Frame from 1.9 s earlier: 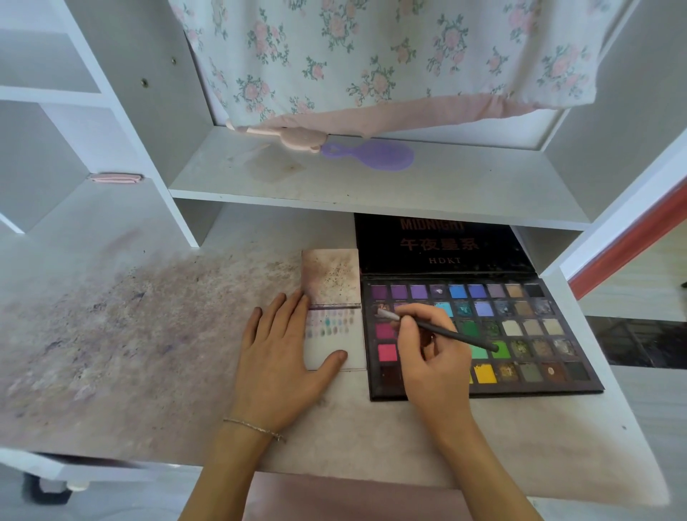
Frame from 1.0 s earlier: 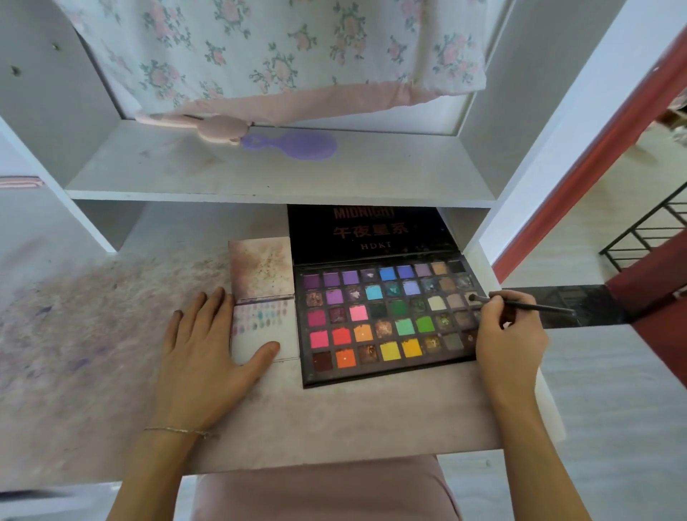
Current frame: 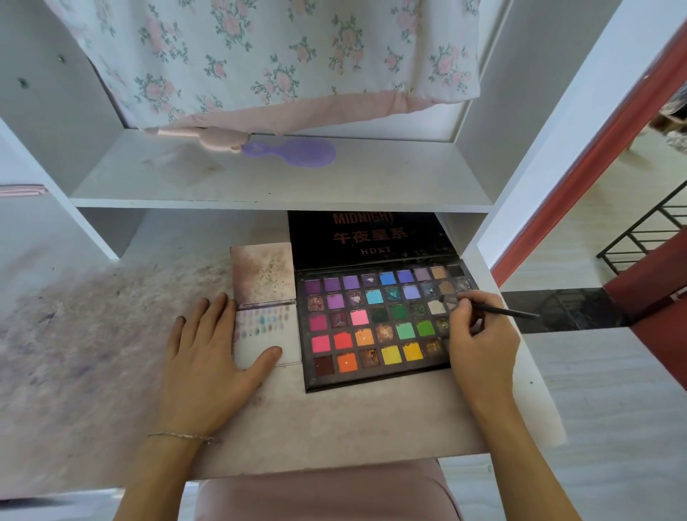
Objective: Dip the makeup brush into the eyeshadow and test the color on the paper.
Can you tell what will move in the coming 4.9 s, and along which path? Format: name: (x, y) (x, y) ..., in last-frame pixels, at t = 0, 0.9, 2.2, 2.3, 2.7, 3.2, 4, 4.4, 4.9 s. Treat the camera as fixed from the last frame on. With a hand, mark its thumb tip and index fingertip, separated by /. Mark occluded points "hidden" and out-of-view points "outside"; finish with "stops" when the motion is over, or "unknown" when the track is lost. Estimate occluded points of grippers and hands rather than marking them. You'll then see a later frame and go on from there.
black-handled makeup brush: (492, 308) (325, 318) (326, 318) (334, 312) (357, 316) (369, 330) (364, 332) (350, 327) (282, 317)
left hand: (275, 348)/(229, 287) (272, 345)/(228, 283) (274, 344)/(228, 284) (275, 342)/(227, 283) (261, 352)/(223, 290) (243, 365)/(228, 315) (242, 366)/(231, 318) (240, 376)/(228, 331) (230, 386)/(232, 364)
right hand: (458, 298)/(453, 297) (299, 318)/(295, 319) (301, 314)/(294, 309) (309, 306)/(300, 298) (329, 308)/(316, 297) (342, 326)/(333, 327) (336, 330)/(328, 338) (316, 325)/(313, 327) (258, 321)/(251, 326)

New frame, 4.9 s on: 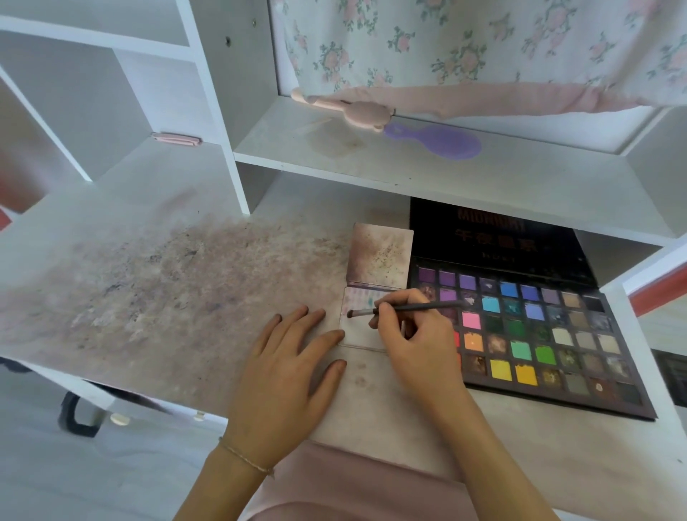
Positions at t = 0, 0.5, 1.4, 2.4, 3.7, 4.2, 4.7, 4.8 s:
black-handled makeup brush: (405, 307) (396, 316) (395, 312) (509, 328) (410, 306) (402, 308) stops
right hand: (376, 305)/(374, 308) (368, 311)/(365, 317) (368, 309)/(365, 314) (474, 322)/(468, 337) (384, 302)/(383, 310) (373, 307)/(375, 316) stops

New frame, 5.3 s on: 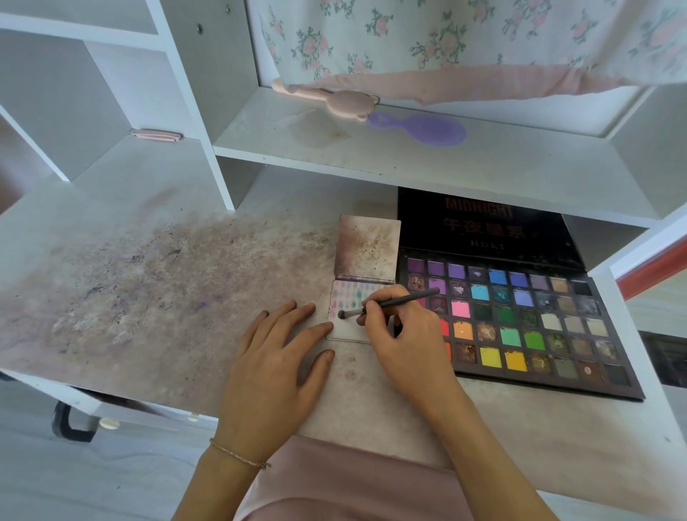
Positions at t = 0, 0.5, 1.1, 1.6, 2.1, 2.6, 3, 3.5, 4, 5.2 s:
black-handled makeup brush: (390, 302) (423, 304) (540, 324) (534, 324) (535, 327) (407, 296) (395, 299) (392, 299) (392, 301) (572, 346)
right hand: (362, 303)/(362, 310) (396, 296)/(385, 281) (504, 314)/(495, 323) (496, 316)/(488, 324) (496, 317)/(490, 315) (379, 294)/(377, 299) (370, 297)/(362, 297) (368, 299)/(361, 302) (369, 300)/(361, 300) (527, 326)/(524, 326)

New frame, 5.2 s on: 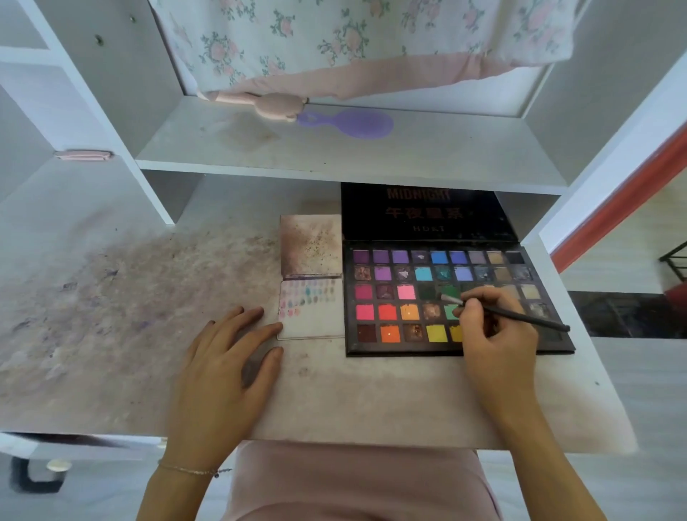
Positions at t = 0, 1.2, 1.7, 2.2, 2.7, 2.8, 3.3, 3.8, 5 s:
black-handled makeup brush: (501, 312) (498, 314) (391, 299) (351, 297) stops
right hand: (464, 299)/(458, 299) (460, 308)/(458, 310) (359, 296)/(362, 304) (322, 295)/(324, 302) stops

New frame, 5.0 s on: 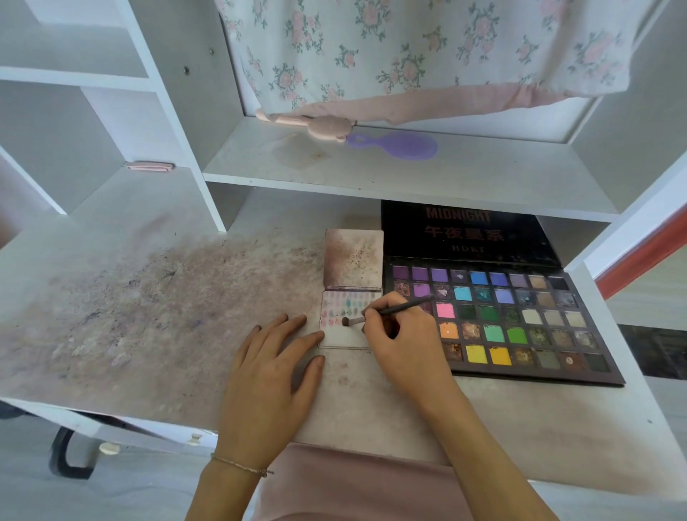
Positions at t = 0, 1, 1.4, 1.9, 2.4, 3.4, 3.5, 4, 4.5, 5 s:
black-handled makeup brush: (388, 310) (516, 339) (555, 354) (534, 350) (534, 351) (551, 351) (558, 355) (429, 318) (401, 312) (400, 316)
left hand: (319, 356)/(317, 338) (328, 360)/(318, 336) stops
right hand: (364, 309)/(363, 317) (481, 325)/(468, 320) (514, 335)/(513, 333) (497, 338)/(491, 335) (498, 337)/(494, 336) (512, 337)/(511, 339) (514, 339)/(514, 343) (397, 313)/(397, 313) (376, 307)/(372, 313) (374, 312)/(370, 314)

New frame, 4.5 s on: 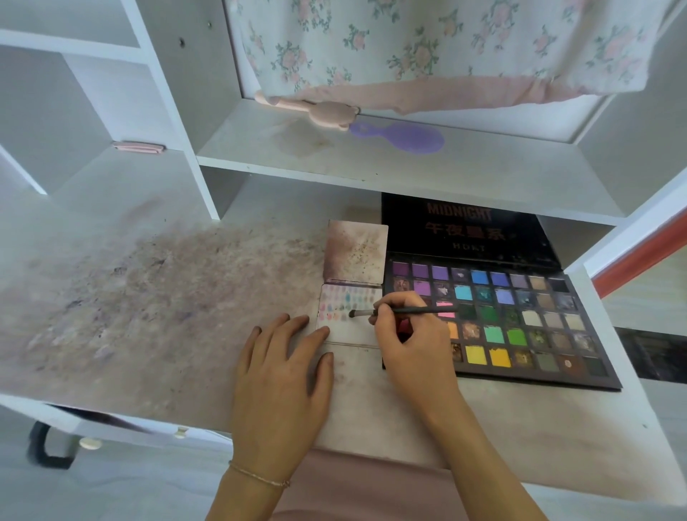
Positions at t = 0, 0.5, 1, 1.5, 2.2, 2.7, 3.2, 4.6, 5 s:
black-handled makeup brush: (403, 310) (400, 314) (403, 315) (500, 343) (597, 349) (590, 348) (488, 322) (408, 303) (408, 304)
left hand: (326, 355)/(321, 334) (326, 355)/(321, 334) (326, 354)/(321, 334) (327, 355)/(320, 335) (400, 375)/(377, 334) (403, 372)/(380, 334) (364, 320)/(365, 295) (335, 245)/(334, 243) (337, 244)/(334, 242)
right hand: (376, 304)/(373, 311) (374, 309)/(370, 311) (377, 309)/(372, 316) (459, 324)/(455, 319) (550, 338)/(552, 339) (545, 339)/(550, 345) (451, 317)/(453, 319) (386, 303)/(388, 307) (384, 305)/(387, 309)

